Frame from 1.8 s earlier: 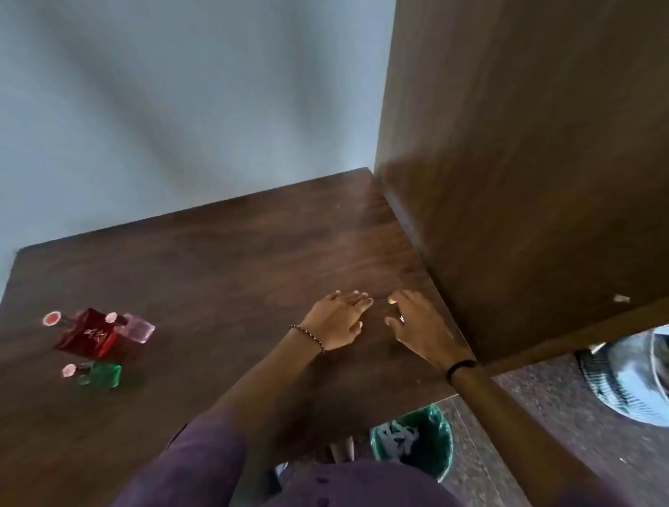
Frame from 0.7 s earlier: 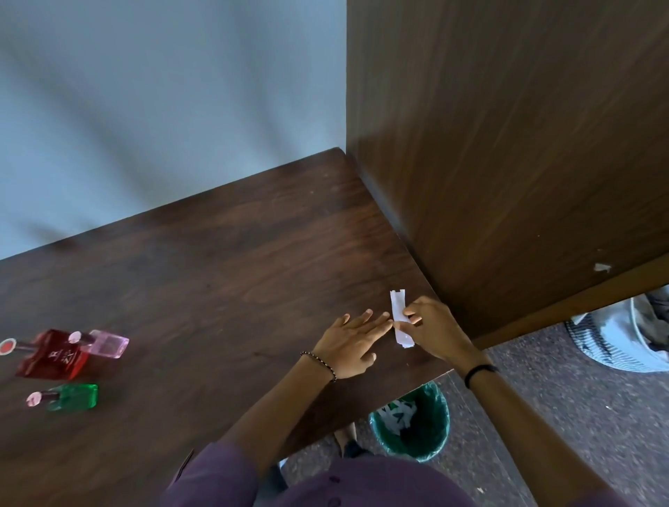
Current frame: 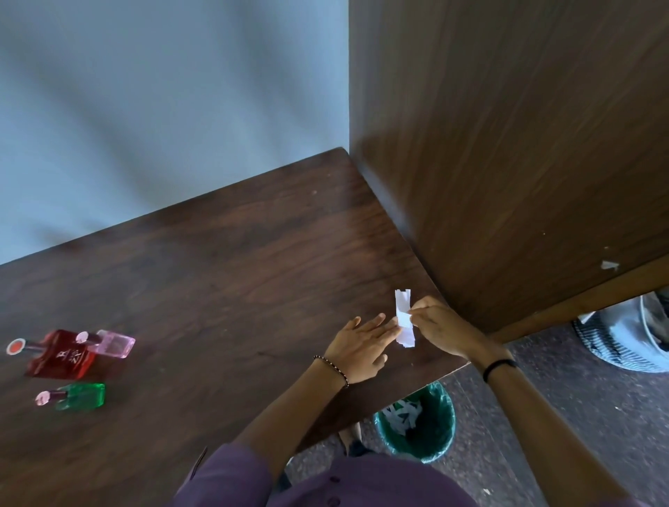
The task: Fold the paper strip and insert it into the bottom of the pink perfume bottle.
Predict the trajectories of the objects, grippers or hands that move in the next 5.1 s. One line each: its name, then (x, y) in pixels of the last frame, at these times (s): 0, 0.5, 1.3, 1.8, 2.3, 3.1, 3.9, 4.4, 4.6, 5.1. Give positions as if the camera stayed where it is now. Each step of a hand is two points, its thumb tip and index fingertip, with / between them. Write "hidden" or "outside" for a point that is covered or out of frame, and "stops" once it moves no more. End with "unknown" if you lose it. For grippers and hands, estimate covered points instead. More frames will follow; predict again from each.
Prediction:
pink perfume bottle: (111, 344) (111, 344) (111, 344) (111, 344) (111, 344) (111, 344) (111, 345) (194, 303) (224, 306) (243, 317)
white paper strip with notched end: hidden hidden hidden (423, 301) (389, 299) (220, 334) (184, 359) (211, 350) (213, 326) (224, 319)
left hand: (384, 350)/(397, 319) (387, 341)/(400, 316) (388, 341)/(395, 325) (393, 341)/(402, 312) (379, 307)/(386, 311) (212, 325)/(227, 326) (180, 347)/(169, 356) (204, 333)/(204, 332) (214, 311)/(210, 303) (222, 286)/(235, 304)
right hand: (414, 311)/(412, 315) (416, 312)/(413, 309) (416, 310)/(415, 306) (424, 302)/(427, 301) (397, 302)/(395, 300) (248, 331)/(232, 335) (112, 356)/(114, 341) (181, 304)/(177, 303) (210, 304)/(203, 308) (217, 312)/(221, 320)

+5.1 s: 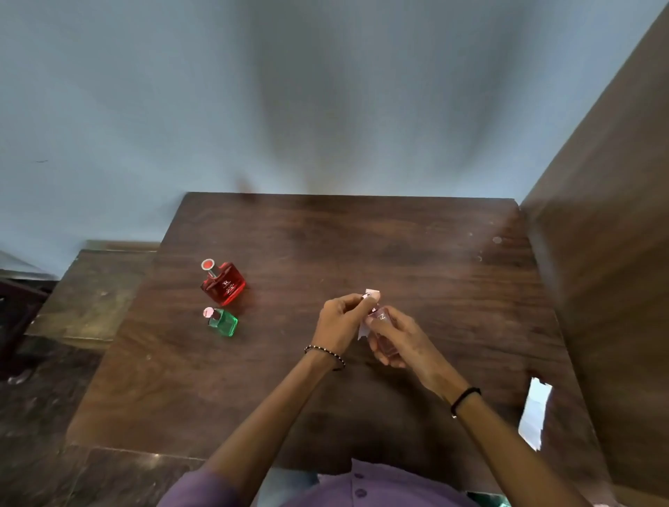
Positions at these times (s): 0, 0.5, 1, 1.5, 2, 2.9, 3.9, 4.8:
pink perfume bottle: (383, 329) (406, 338) (406, 318) (403, 312) (424, 311) (407, 312) (386, 264) (338, 227)
white paper strip with notched end: (365, 322) (361, 297) (383, 310) (392, 301) (396, 301) (390, 317) (365, 273) (339, 251)
left hand: (377, 293)/(378, 313) (364, 276)/(368, 288) (383, 279)/(386, 290) (393, 275)/(392, 290) (392, 275)/(393, 289) (396, 277)/(403, 292) (363, 268)/(369, 261) (335, 244)/(326, 244)
right hand: (367, 315)/(363, 322) (390, 322)/(376, 310) (391, 320)/(387, 290) (394, 309)/(393, 288) (403, 311)/(426, 292) (387, 309)/(416, 294) (375, 262)/(380, 258) (336, 230)/(338, 221)

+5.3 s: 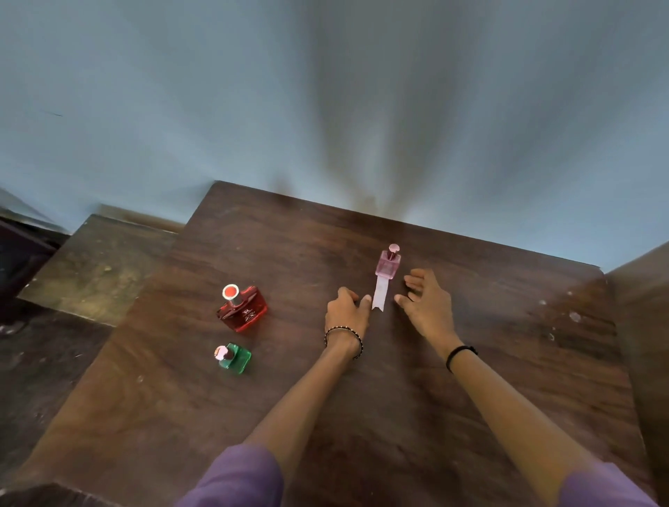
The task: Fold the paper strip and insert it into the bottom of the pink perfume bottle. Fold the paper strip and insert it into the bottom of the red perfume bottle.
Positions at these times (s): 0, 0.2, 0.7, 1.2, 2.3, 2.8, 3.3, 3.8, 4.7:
stack of white paper strips: outside outside outside outside (534, 506) (534, 505) outside outside outside
left hand: (369, 296)/(359, 303) (350, 328)/(343, 334) (315, 393)/(312, 404) (463, 479)/(459, 475) outside (527, 505)/(522, 504) outside outside/(520, 504) (538, 498)/(549, 499)
right hand: (396, 299)/(411, 275) (391, 323)/(405, 306) (377, 397)/(381, 391) outside/(511, 498) outside outside outside outside outside

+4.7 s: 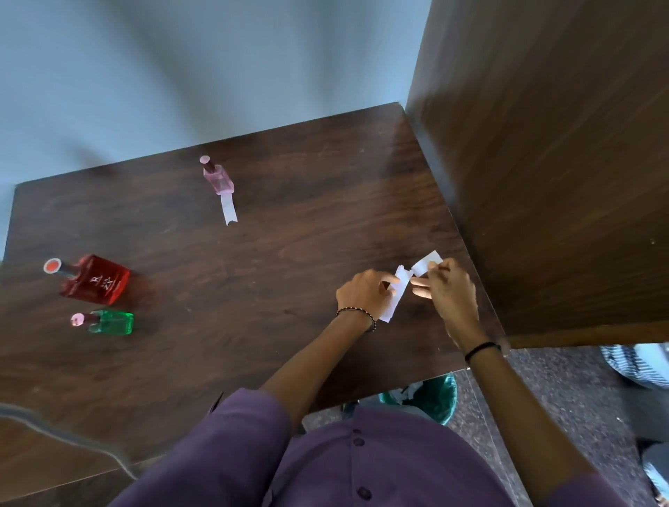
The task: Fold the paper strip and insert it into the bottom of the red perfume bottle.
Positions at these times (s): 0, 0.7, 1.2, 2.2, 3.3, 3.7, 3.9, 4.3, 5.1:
red perfume bottle: (96, 280) (96, 280) (96, 280) (219, 251) (313, 272) (314, 259) (315, 265) (318, 267) (320, 272)
short white paper strip: (426, 263) (289, 291) (195, 299) (228, 296) hidden hidden (301, 230) (307, 227) (276, 238)
left hand: (386, 284)/(396, 281) (285, 282)/(289, 283) (190, 287)/(181, 288) (224, 287)/(226, 280) (292, 226)/(298, 254) (295, 215)/(303, 244) (295, 216)/(299, 242) (300, 216)/(305, 235) (275, 209)/(278, 225)
right hand: (431, 264)/(429, 273) (308, 290)/(298, 286) (153, 278)/(149, 257) (207, 255)/(216, 244) (291, 270)/(304, 247) (292, 263)/(313, 240) (295, 259)/(307, 238) (310, 256)/(301, 248) (304, 271)/(300, 246)

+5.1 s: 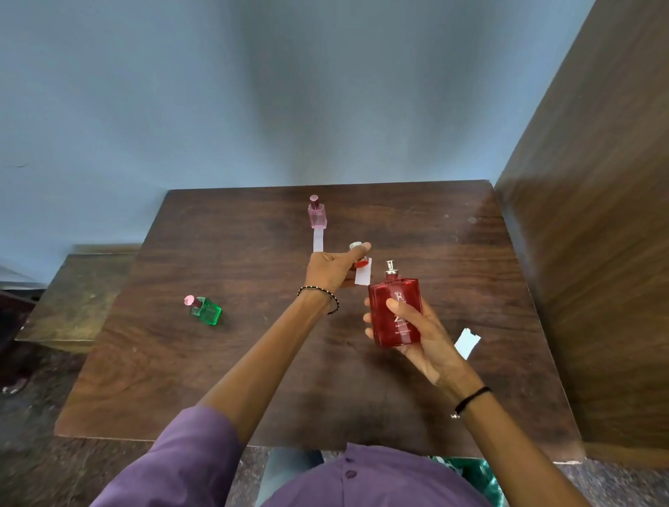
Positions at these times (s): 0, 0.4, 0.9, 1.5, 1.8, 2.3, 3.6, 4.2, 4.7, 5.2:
red perfume bottle: (396, 312) (401, 305) (389, 294) (389, 295) (398, 293) (401, 314) (397, 310) (387, 269) (371, 209) (365, 205)
short white paper strip: (363, 273) (366, 275) (371, 280) (376, 280) (379, 277) (376, 274) (404, 272) (370, 248) (362, 250) (364, 236)
left hand: (369, 248)/(367, 262) (371, 248)/(369, 263) (374, 249)/(373, 265) (379, 252)/(378, 266) (378, 251)/(377, 264) (375, 253)/(375, 264) (399, 264)/(398, 281) (363, 256)/(370, 249) (358, 250)/(350, 238) (362, 234)/(348, 227)
right hand: (385, 306)/(382, 284) (396, 312)/(392, 256) (374, 301)/(376, 256) (376, 303)/(380, 261) (383, 298)/(390, 256) (385, 295)/(382, 293) (390, 281)/(393, 288) (377, 261)/(388, 255) (362, 208)/(376, 200) (359, 207)/(368, 194)

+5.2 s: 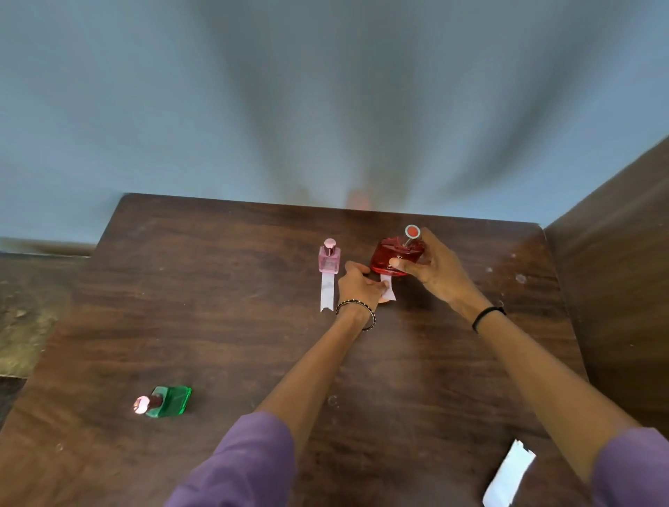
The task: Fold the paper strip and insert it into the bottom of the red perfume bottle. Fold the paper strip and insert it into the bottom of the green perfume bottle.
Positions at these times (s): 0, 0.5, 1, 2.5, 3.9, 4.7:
stack of white paper strips: (508, 477) (508, 477) (508, 477) (514, 491) outside outside
left hand: (384, 285)/(367, 274) (379, 275)/(368, 270) (373, 317)/(368, 310) (486, 503)/(492, 484) (497, 504)/(499, 485) (504, 458)/(499, 477)
right hand: (390, 261)/(401, 241) (389, 269)/(399, 245) (414, 319)/(425, 296) (524, 496)/(516, 486) (542, 485)/(544, 497) (544, 501)/(542, 506)

